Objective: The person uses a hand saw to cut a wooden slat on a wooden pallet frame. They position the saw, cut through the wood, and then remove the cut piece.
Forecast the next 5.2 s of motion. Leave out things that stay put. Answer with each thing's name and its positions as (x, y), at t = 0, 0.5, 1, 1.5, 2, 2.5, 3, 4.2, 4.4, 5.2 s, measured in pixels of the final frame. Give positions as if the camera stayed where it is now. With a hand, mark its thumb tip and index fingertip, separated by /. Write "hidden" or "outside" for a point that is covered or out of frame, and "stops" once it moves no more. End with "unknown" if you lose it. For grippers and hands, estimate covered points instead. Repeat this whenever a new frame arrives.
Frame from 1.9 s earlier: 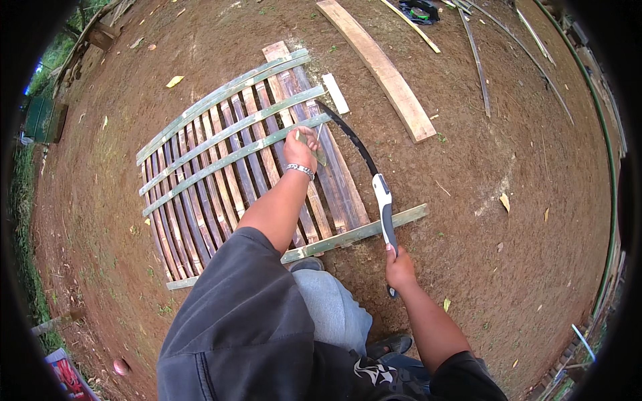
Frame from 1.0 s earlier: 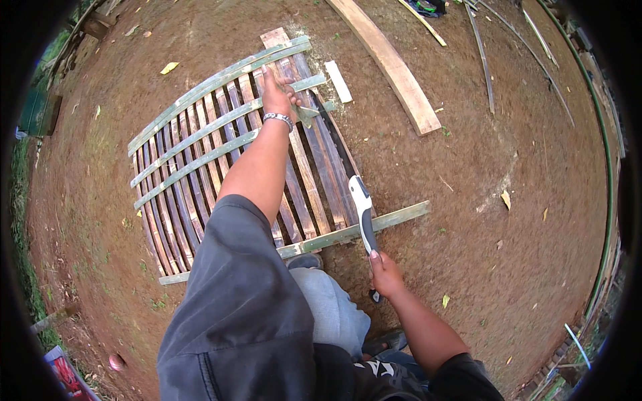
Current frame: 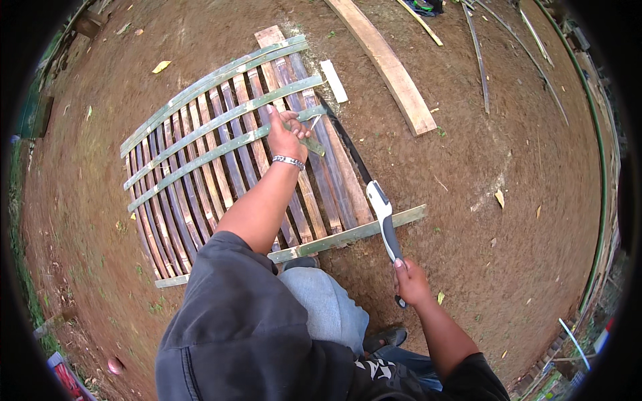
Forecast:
hand saw with white and grey handle: (377, 195) (376, 215) (409, 207) (404, 195) (404, 195) (404, 195) (404, 195) (407, 188) (398, 193) (435, 203)
slatted bamboo frame: (227, 162) (228, 182) (225, 199) (222, 190) (220, 189) (227, 195) (222, 206) (243, 187) stops
short bamboo offcut: (310, 143) (294, 170) (296, 167) (295, 162) (317, 144) (267, 223) hidden hidden hidden hidden
green bamboo slat end piece: (406, 216) (399, 252) (388, 254) (394, 251) (397, 250) (401, 245) (402, 244) (402, 197) stops
left hand: (265, 109)/(293, 116) (252, 127)/(276, 137) (275, 127)/(285, 134) (302, 136)/(304, 131) (307, 163)/(304, 159) (273, 227)/(265, 228) (247, 334)/(244, 335) (250, 289)/(238, 280) (258, 260)/(246, 242) outside
right hand: (395, 261)/(392, 272) (389, 270)/(391, 275) (406, 267)/(414, 263) (367, 267)/(361, 240) (356, 261)/(324, 241) (360, 258)/(328, 235) (362, 253)/(329, 232) (406, 257)/(420, 239) (402, 250)/(415, 237) (450, 255)/(451, 245)

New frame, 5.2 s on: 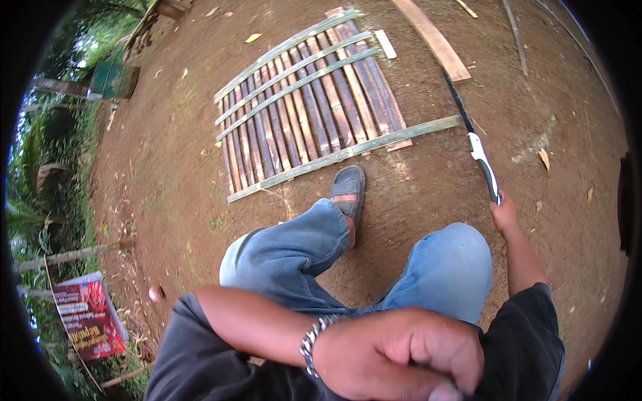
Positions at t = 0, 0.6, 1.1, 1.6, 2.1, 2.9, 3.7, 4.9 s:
hand saw with white and grey handle: (475, 145) (437, 163) (428, 171) (429, 176) (427, 170) (429, 172) (426, 165) (440, 205)
left hand: (446, 400)/(446, 395) (450, 310)/(453, 314) (404, 134)/(376, 118) stops
right hand: (490, 202)/(494, 195) (452, 224)/(452, 218) (433, 231)/(434, 229) (437, 232)/(446, 218) (431, 224)/(437, 221) (434, 219)/(440, 225) (431, 214)/(439, 220) (438, 238)/(444, 244)

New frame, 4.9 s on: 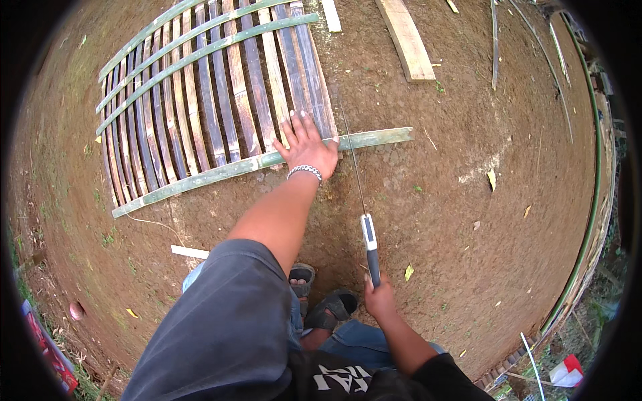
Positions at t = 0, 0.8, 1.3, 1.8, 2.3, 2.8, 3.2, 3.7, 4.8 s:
hand saw with white and grey handle: (367, 227) (363, 217) (361, 215) (358, 204) (357, 195) (348, 165) (350, 179) (363, 237) (363, 231)
right hand: (365, 267)/(371, 269) (362, 266)/(369, 270) (360, 271)/(369, 276) (358, 256)/(365, 262) (356, 250)/(363, 253) (352, 238)/(360, 244) (355, 251)/(361, 255) (360, 273)/(366, 275) (362, 269)/(367, 270)

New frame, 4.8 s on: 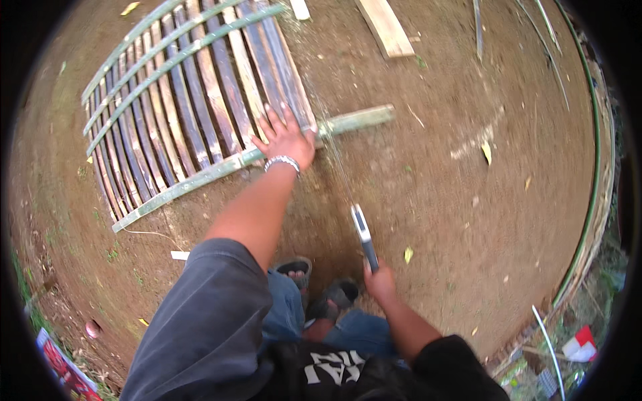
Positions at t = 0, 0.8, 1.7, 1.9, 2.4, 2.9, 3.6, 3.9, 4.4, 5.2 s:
hand saw with white and grey handle: (358, 218) (355, 218) (352, 213) (354, 214) (352, 208) (349, 233) (355, 221) (421, 217) (347, 171) (334, 170)
right hand: (360, 256)/(366, 256) (360, 259)/(366, 263) (353, 263)/(360, 264) (355, 263)/(361, 264) (355, 270)/(361, 271) (345, 289)/(351, 290) (340, 288)/(344, 290) (390, 292)/(393, 292) (333, 238)/(341, 238) (323, 235)/(333, 234)

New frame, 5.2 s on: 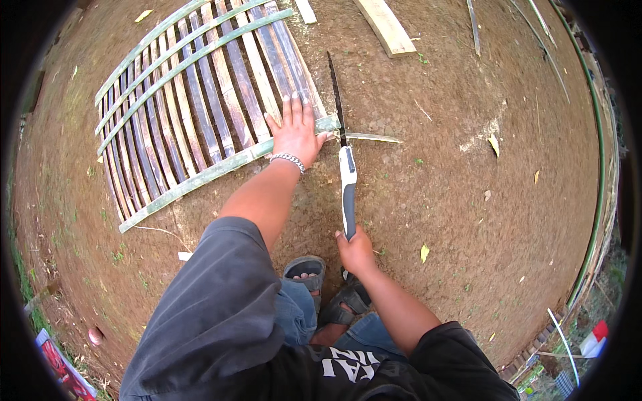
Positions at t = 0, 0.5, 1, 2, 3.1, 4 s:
hand saw with white and grey handle: (347, 162) (359, 205) (419, 172) (418, 123) stops
left hand: (325, 132)/(305, 102) (324, 135)/(306, 103) (322, 135)/(308, 101) (289, 143)/(281, 118) (290, 141)/(283, 117) (294, 138)/(285, 115)
right hand: (337, 232)/(347, 232) (359, 274)/(367, 273) (405, 237)/(415, 236) (330, 152)/(332, 148) (323, 139)/(330, 139) (312, 300)/(314, 296)

